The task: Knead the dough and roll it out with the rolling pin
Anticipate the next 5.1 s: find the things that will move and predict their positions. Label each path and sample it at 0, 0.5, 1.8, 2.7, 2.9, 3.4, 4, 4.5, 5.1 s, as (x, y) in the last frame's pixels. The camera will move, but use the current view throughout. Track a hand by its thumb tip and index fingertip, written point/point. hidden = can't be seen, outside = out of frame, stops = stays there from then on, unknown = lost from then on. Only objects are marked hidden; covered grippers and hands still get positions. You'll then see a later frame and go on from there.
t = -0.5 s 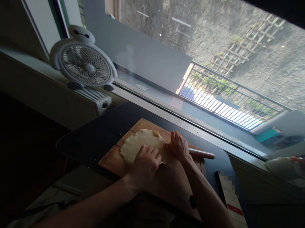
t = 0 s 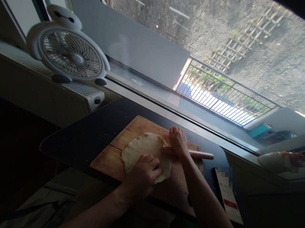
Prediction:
flat round dough sheet: (146, 156) (145, 157) (145, 150) (147, 155) (146, 155) (146, 155) (146, 156) (147, 155) (145, 150)
wooden rolling pin: (188, 153) (187, 152) (186, 146) (190, 149) (191, 158) (191, 157) (190, 154) (190, 152) (193, 152)
left hand: (158, 180)/(163, 174) (157, 181)/(163, 173) (148, 166)/(154, 166) (157, 179)/(164, 165) (157, 181)/(162, 165) (158, 180)/(163, 166) (157, 181)/(163, 166) (156, 179)/(163, 167) (158, 158)/(158, 156)
right hand: (172, 130)/(170, 133) (170, 137)/(168, 140) (170, 131)/(167, 135) (173, 128)/(172, 129) (171, 146)/(170, 141) (171, 144)/(170, 139) (170, 136)/(169, 134) (169, 134)/(168, 133) (176, 133)/(174, 136)

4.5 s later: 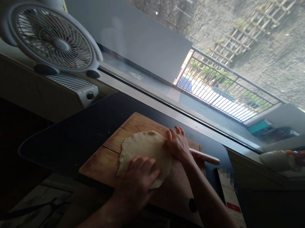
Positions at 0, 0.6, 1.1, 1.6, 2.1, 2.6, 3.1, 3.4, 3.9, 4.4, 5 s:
flat round dough sheet: (145, 157) (143, 152) (154, 157) (148, 151) (147, 151) (147, 151) (147, 150) (146, 150) (146, 150) (146, 148) (153, 152)
wooden rolling pin: (193, 153) (196, 153) (202, 162) (194, 157) (191, 151) (190, 147) (188, 145) (190, 154) (189, 146) (188, 142) (193, 151)
left hand: (155, 183)/(162, 170) (157, 161)/(157, 159) (156, 163)/(157, 166) (156, 176)/(162, 164) (156, 175)/(162, 164) (156, 175)/(162, 166) (156, 175)/(163, 166) (155, 174)/(164, 166) (155, 174)/(163, 166) (149, 167)/(157, 165) (159, 172)/(163, 171)
right hand: (169, 133)/(168, 132) (177, 131)/(174, 135) (183, 141)/(179, 144) (174, 134)/(172, 132) (173, 126)/(172, 128) (172, 122)/(173, 120) (172, 126)/(173, 122) (171, 143)/(171, 135) (168, 130)/(168, 127) (170, 125)/(169, 127) (178, 135)/(175, 141)

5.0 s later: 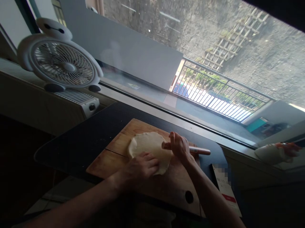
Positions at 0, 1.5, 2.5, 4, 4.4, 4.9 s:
flat round dough sheet: (149, 151) (145, 150) stops
wooden rolling pin: (186, 149) (181, 144) (184, 159) (188, 155) (187, 160) (187, 153)
left hand: (155, 168)/(159, 168) (149, 170)/(152, 170) stops
right hand: (172, 136)/(170, 142) (163, 130)/(163, 128) (167, 158)/(170, 147) (167, 139)/(166, 134) (167, 150)/(165, 142) (166, 138)/(164, 133)

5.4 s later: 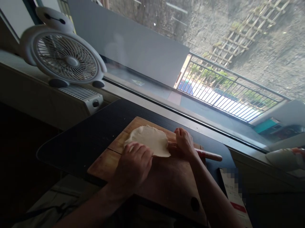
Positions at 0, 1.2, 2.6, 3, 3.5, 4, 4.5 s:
flat round dough sheet: (147, 142) (148, 153) (147, 151) (143, 149) (147, 155) stops
wooden rolling pin: (194, 152) (193, 155) (194, 159) (196, 164) (191, 166) (189, 164) (186, 155)
left hand: (154, 157)/(156, 157) (160, 176)/(165, 171) (158, 175)/(167, 169) (149, 168)/(154, 165) (160, 180)/(164, 182) (160, 178)/(164, 181) (161, 177)/(166, 179)
right hand: (177, 127)/(174, 132) (181, 152)/(180, 159) (172, 136)/(170, 132) (182, 144)/(181, 151) (176, 140)/(175, 147) (171, 150)/(169, 152) (173, 150)/(172, 144)

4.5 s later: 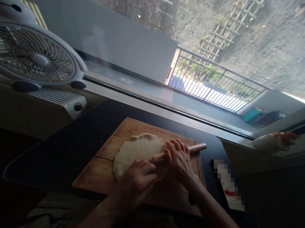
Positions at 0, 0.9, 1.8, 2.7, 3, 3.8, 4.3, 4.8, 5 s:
flat round dough sheet: (140, 158) (140, 160) (144, 163) (145, 158) stops
wooden rolling pin: (180, 153) (180, 142) (185, 155) (181, 152) (182, 160) (181, 151) (181, 151) (180, 152) (177, 145)
left hand: (155, 179)/(161, 180) (155, 184)/(161, 183) (147, 139)/(143, 139) (164, 133)/(162, 130) (164, 149)/(163, 140) (166, 135)/(164, 129) (167, 139)/(166, 132) (166, 144)/(167, 136) (160, 129)/(159, 123)
right hand: (167, 149)/(165, 144) (167, 126)/(166, 132) (183, 160)/(184, 152) (182, 147)/(180, 148) (180, 164)/(181, 151) (177, 146)/(178, 139) (177, 148)/(177, 140) (176, 153)/(177, 142) (175, 135)/(174, 136)

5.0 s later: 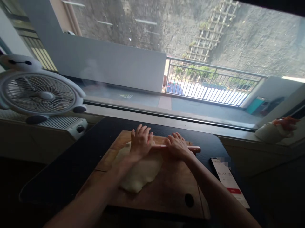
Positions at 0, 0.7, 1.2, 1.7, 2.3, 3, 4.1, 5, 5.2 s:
flat round dough sheet: (138, 167) (128, 162) (130, 161) (137, 164) (135, 162) (128, 158) stops
wooden rolling pin: (171, 148) (169, 158) (168, 152) (181, 162) (175, 155) (178, 148) (174, 150) (179, 152) (177, 155)
left hand: (151, 135)/(150, 130) (142, 184)/(139, 173) (136, 177)/(142, 172) (142, 181)/(146, 176) (142, 181)/(146, 176) (143, 170)/(148, 168) (143, 174)/(147, 173) (143, 174)/(148, 172) (145, 172)/(149, 168)
right hand: (167, 139)/(168, 140) (145, 152)/(147, 144) (145, 139)/(147, 140) (156, 150)/(155, 148) (152, 144)/(152, 141) (162, 150)/(164, 148) (156, 144)/(159, 149) (158, 139)/(159, 139) (157, 141)/(159, 142)

